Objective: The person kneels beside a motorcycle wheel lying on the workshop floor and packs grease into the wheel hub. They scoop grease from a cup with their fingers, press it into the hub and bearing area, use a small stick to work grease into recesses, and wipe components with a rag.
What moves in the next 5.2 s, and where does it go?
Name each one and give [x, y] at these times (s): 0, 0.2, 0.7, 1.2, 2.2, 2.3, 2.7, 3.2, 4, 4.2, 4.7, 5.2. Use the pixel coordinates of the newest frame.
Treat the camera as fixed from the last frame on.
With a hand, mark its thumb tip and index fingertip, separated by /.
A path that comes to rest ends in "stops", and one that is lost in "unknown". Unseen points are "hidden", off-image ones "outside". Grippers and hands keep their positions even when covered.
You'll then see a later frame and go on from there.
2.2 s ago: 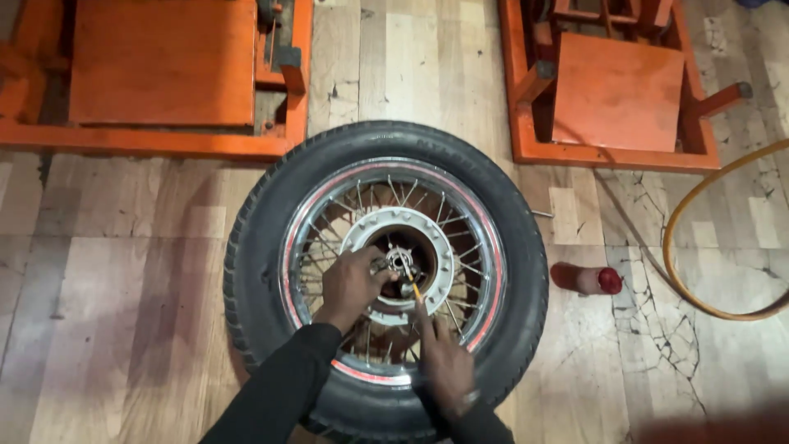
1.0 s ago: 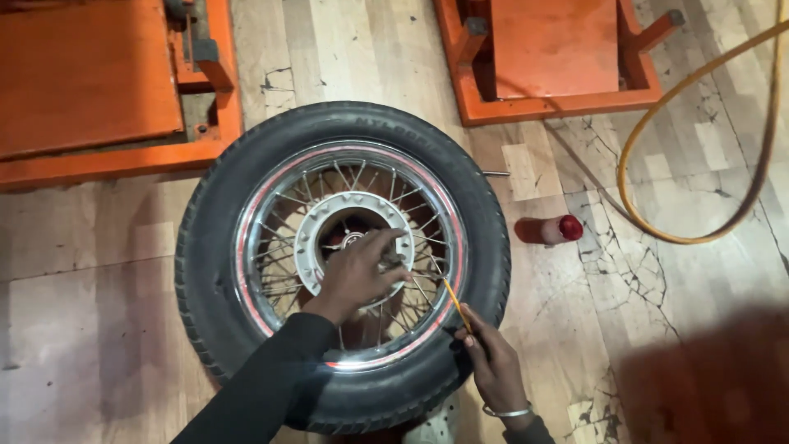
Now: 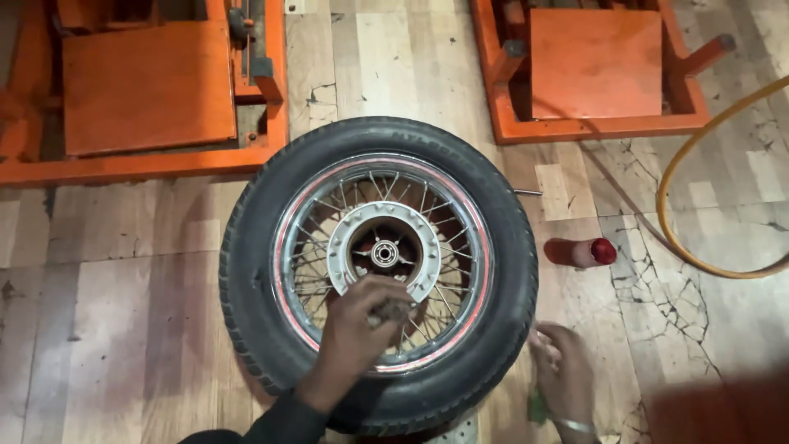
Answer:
green-handled screwdriver with yellow shaft: [535, 374] [524, 356] stops
dirty gray rag: [392, 312] [404, 328] [370, 309] [368, 315] [373, 334] [375, 334] [377, 326] [378, 340] [379, 320] [399, 355] [392, 331] [381, 251]
black rubber seal ring: hidden hidden [377, 296] [406, 287] [395, 301] [397, 302] [398, 294] [396, 316] [396, 305] [416, 286] [380, 304] [309, 264]
left hand: [408, 315]/[407, 297] [408, 340]/[421, 313] [370, 305]/[364, 292] [373, 308]/[371, 301] [384, 315]/[384, 307] [385, 314]/[385, 309] [387, 308]/[381, 295] [388, 319]/[389, 308] [387, 306]/[380, 294] [411, 329]/[410, 319] [375, 308]/[376, 313] [304, 265]/[307, 277]
right hand: [534, 338]/[541, 325] [432, 304]/[415, 305] [386, 309]/[385, 293] [423, 283]/[421, 277] [402, 304]/[404, 303] [412, 301]/[410, 300] [410, 299]/[407, 300] [403, 329]/[402, 322] [404, 318]/[406, 319] [424, 295]/[422, 309] [377, 333]/[386, 305] [395, 265]/[378, 247]

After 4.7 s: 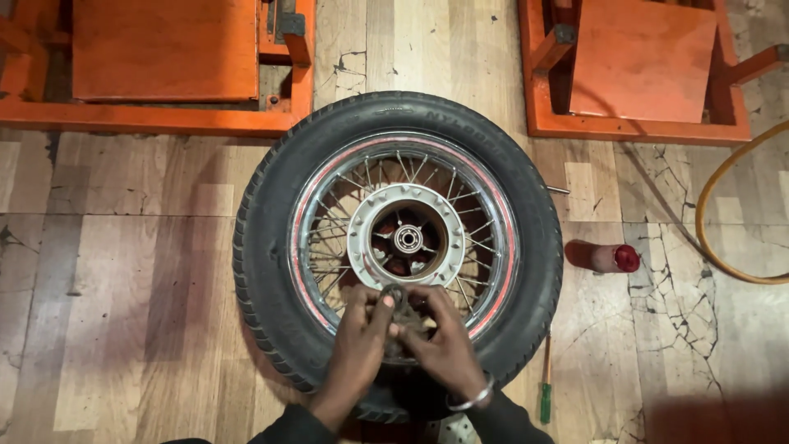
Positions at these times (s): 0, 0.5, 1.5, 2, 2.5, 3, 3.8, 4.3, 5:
dirty gray rag: [406, 326] [399, 240] [430, 267] [406, 238] [414, 249] [422, 247] [422, 239] [442, 264] [408, 236]
black rubber seal ring: [393, 296] [327, 247] [321, 274] [337, 266] [311, 248] [348, 252] [358, 243] [352, 249] [394, 256]
left hand: [389, 299]/[388, 304] [321, 248]/[323, 261] [316, 278]/[311, 293] [332, 272]/[327, 283] [306, 252]/[307, 262] [347, 253]/[337, 254] [356, 246]/[341, 249] [347, 253]/[335, 252] [398, 258]/[384, 257]
right hand: [391, 327]/[403, 299] [412, 255]/[396, 235] [424, 254]/[432, 253] [412, 260]/[409, 247] [418, 268]/[405, 241] [416, 255]/[396, 237] [429, 253]/[423, 234] [443, 249]/[458, 242] [419, 235]/[414, 221]

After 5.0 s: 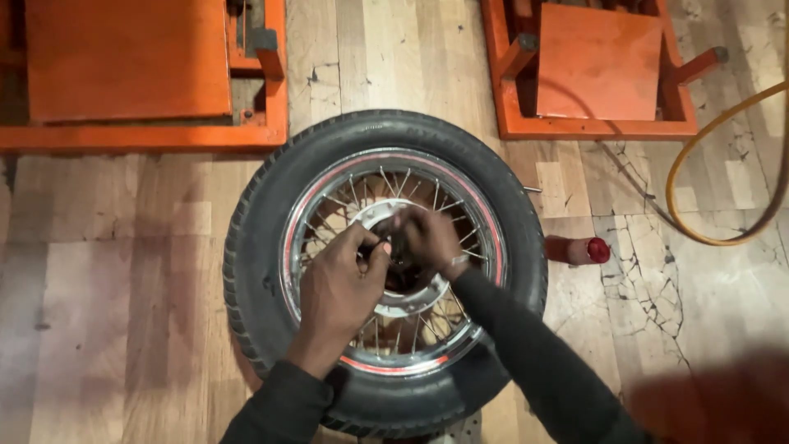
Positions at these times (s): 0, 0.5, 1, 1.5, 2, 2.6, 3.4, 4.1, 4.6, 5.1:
dirty gray rag: [394, 232] [395, 361] [411, 253] [420, 255] [377, 318] [395, 261] [431, 227] [408, 264] [392, 246] [351, 318]
black rubber seal ring: [383, 245] [372, 244] [367, 236] [361, 236] [373, 236] [348, 236] [336, 237] [329, 237] [326, 238] [342, 237]
left hand: [387, 247]/[374, 248] [373, 244]/[359, 244] [364, 238]/[352, 240] [358, 238]/[346, 242] [371, 239]/[362, 241] [343, 241]/[339, 249] [331, 242]/[325, 247] [325, 241]/[323, 250] [322, 242]/[318, 250] [332, 242]/[336, 242]
right hand: [405, 230]/[399, 218] [398, 357]/[388, 350] [415, 273]/[406, 242] [436, 266]/[406, 255] [390, 312]/[384, 303] [407, 288]/[398, 259] [439, 234]/[434, 208] [400, 271]/[399, 251] [400, 266]/[388, 241] [355, 325]/[356, 279]

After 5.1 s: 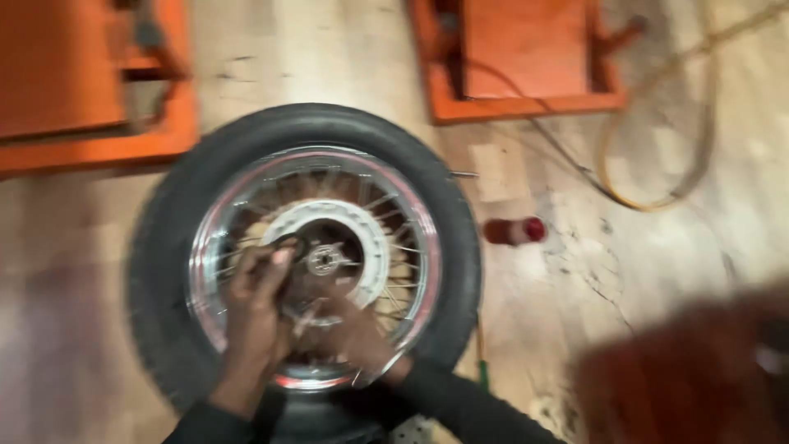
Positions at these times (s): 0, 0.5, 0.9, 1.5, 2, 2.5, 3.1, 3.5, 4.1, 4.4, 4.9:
dirty gray rag: [308, 331] [307, 350] [316, 341] hidden hidden [240, 343] [238, 339] [243, 339] [242, 336] [245, 337] [252, 334]
black rubber seal ring: [290, 248] [319, 292] [320, 285] [299, 273] [254, 274] [192, 258] [189, 257] [194, 256] [191, 258] [196, 257] [204, 256]
white cup of red grease: [525, 231] [548, 235] [539, 233] [307, 334] [251, 336] [162, 316] [151, 304] [162, 301] [167, 299] [170, 299] [183, 295]
left hand: [279, 254]/[285, 253] [312, 292]/[313, 298] [316, 286]/[316, 286] [291, 276]/[295, 259] [248, 279]/[259, 272] [185, 262]/[200, 267] [182, 258]/[199, 260] [187, 256]/[205, 259] [185, 259]/[203, 260] [190, 257]/[208, 258] [197, 257]/[215, 258]
right hand: [315, 336]/[314, 287] [538, 249]/[556, 229] [526, 247]/[550, 228] [355, 352]/[347, 313] [353, 382]/[329, 344] [365, 277]/[356, 236] [366, 282]/[377, 237] [363, 279]/[363, 232] [379, 280]/[365, 247] [380, 299]/[370, 271] [358, 297]/[364, 249]

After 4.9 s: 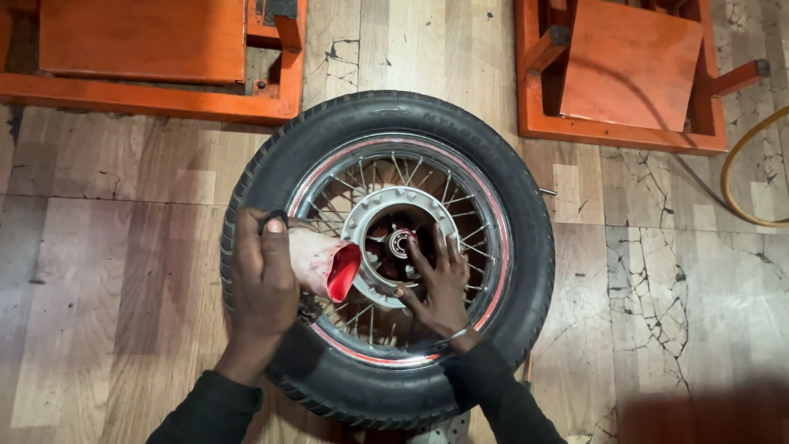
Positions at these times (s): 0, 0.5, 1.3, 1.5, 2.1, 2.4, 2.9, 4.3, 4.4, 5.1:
black rubber seal ring: [276, 221] [271, 218] [272, 219] [272, 219] [290, 217] [279, 217] [274, 214] [276, 216] [272, 214] [259, 214]
left hand: [272, 221]/[284, 224] [267, 217]/[279, 221] [269, 218]/[279, 221] [268, 219]/[281, 223] [285, 217]/[293, 226] [276, 217]/[287, 223] [271, 213]/[280, 220] [273, 215]/[282, 222] [270, 216]/[279, 223] [254, 215]/[267, 218]
right hand: [395, 287]/[409, 240] [409, 286]/[417, 248] [402, 269]/[427, 228] [403, 257]/[423, 232] [390, 259]/[410, 226] [396, 265]/[409, 238] [387, 259]/[418, 222] [416, 280]/[410, 254] [420, 271]/[421, 241] [388, 277]/[409, 223]

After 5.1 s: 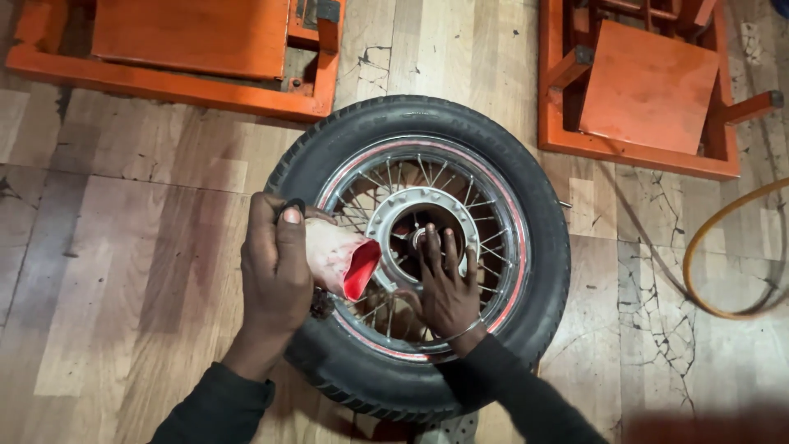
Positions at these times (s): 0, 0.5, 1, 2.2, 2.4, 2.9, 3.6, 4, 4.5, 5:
dirty gray rag: [320, 303] [323, 304] [322, 328] [342, 314] [342, 316] [341, 315] [339, 316] [341, 313] [341, 314] [334, 314]
black rubber seal ring: [295, 210] [296, 206] [314, 224] [314, 223] [314, 224] [315, 221] [316, 221] [317, 219] [320, 218] [312, 217]
white cup of red grease: [341, 259] [341, 255] [352, 284] [360, 271] [361, 271] [362, 271] [361, 271] [363, 269] [364, 271] [356, 270]
left hand: [291, 209]/[300, 214] [290, 207]/[305, 217] [305, 224]/[323, 236] [313, 226]/[316, 227] [313, 226]/[316, 226] [313, 224]/[319, 227] [314, 222]/[319, 221] [315, 220]/[318, 220] [319, 218]/[320, 220] [309, 217]/[312, 220]
right hand: [396, 286]/[422, 235] [429, 276]/[439, 232] [398, 394]/[400, 308] [433, 290]/[442, 257] [432, 281]/[436, 248] [424, 278]/[433, 246] [445, 273]/[431, 241] [461, 274]/[441, 256] [447, 273]/[429, 240] [452, 270]/[440, 238]

